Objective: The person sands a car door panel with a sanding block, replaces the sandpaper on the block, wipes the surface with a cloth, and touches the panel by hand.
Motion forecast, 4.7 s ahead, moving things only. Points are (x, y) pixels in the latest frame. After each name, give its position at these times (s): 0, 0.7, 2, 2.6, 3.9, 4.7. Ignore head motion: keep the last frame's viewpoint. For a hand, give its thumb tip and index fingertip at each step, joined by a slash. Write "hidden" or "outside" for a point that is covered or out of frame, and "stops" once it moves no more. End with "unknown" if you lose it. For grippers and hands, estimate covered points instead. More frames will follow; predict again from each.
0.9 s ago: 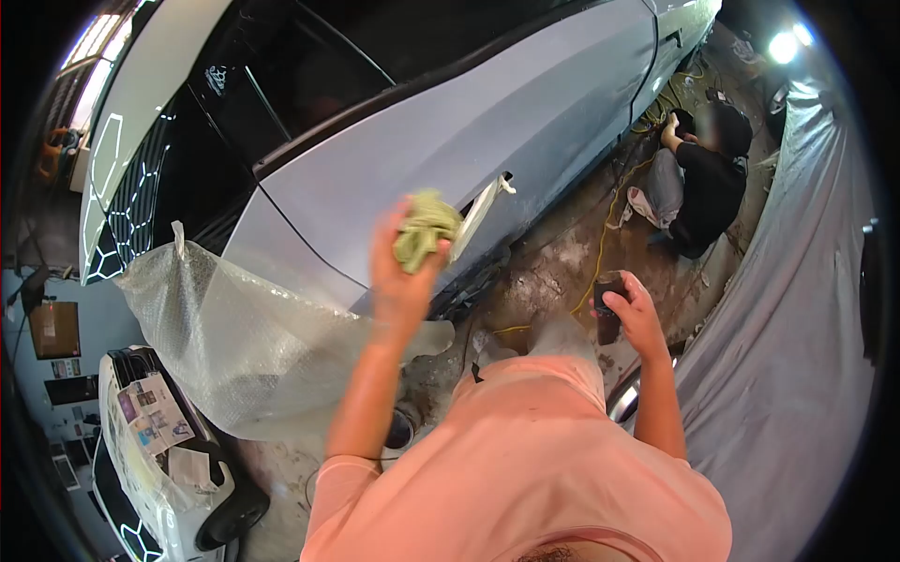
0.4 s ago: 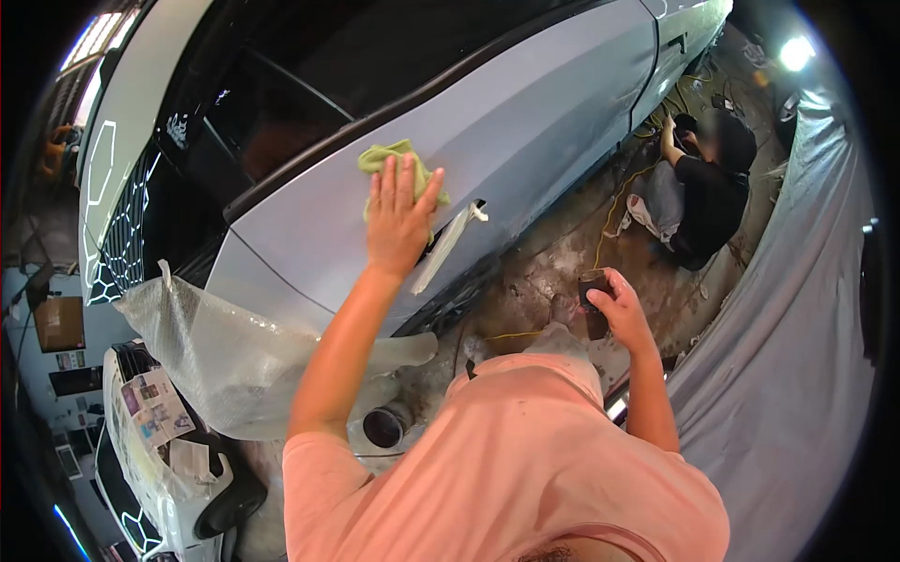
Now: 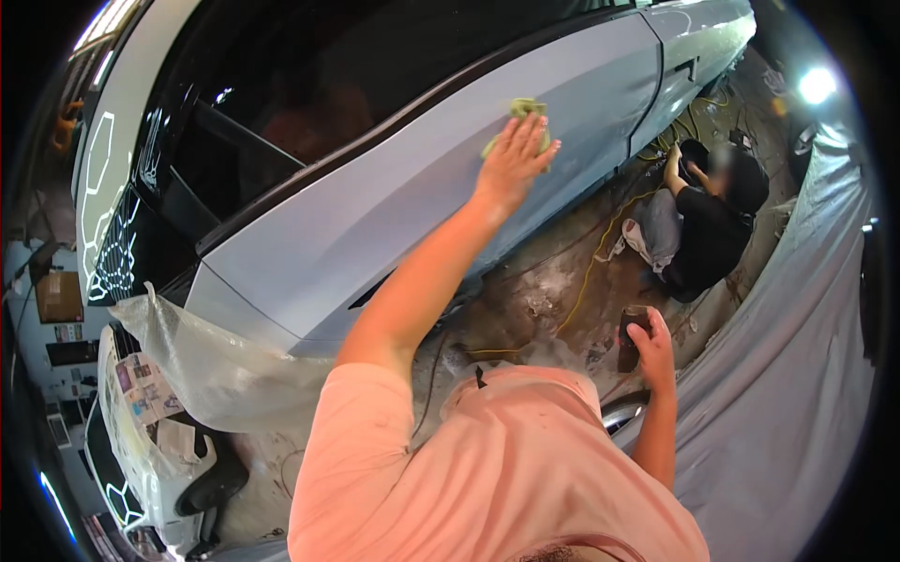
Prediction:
yellow-green cloth: (523, 126) (338, 280) (408, 447) (390, 446) (340, 446) (341, 454)
dark sanding block: (631, 337) (572, 292) (389, 425) (376, 426) (336, 426) (339, 436)
left hand: (533, 165)/(557, 140) (341, 315)/(358, 284) (399, 434)/(402, 429) (380, 432)/(383, 428) (320, 430)/(324, 432) (327, 440)/(337, 439)
right hand: (628, 324)/(627, 315) (564, 289)/(561, 277) (378, 428)/(386, 419) (366, 432)/(370, 422) unknown

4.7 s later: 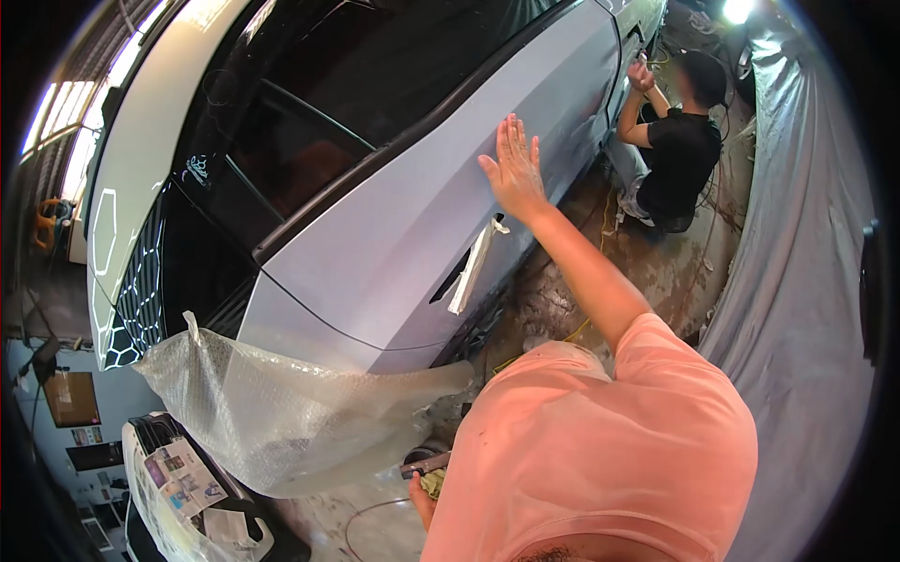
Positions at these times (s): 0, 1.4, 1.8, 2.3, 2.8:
left hand: (415, 473)/(424, 469) (411, 462)/(415, 460) (412, 459)/(417, 460) (433, 470)/(413, 454) (412, 452)/(421, 454)

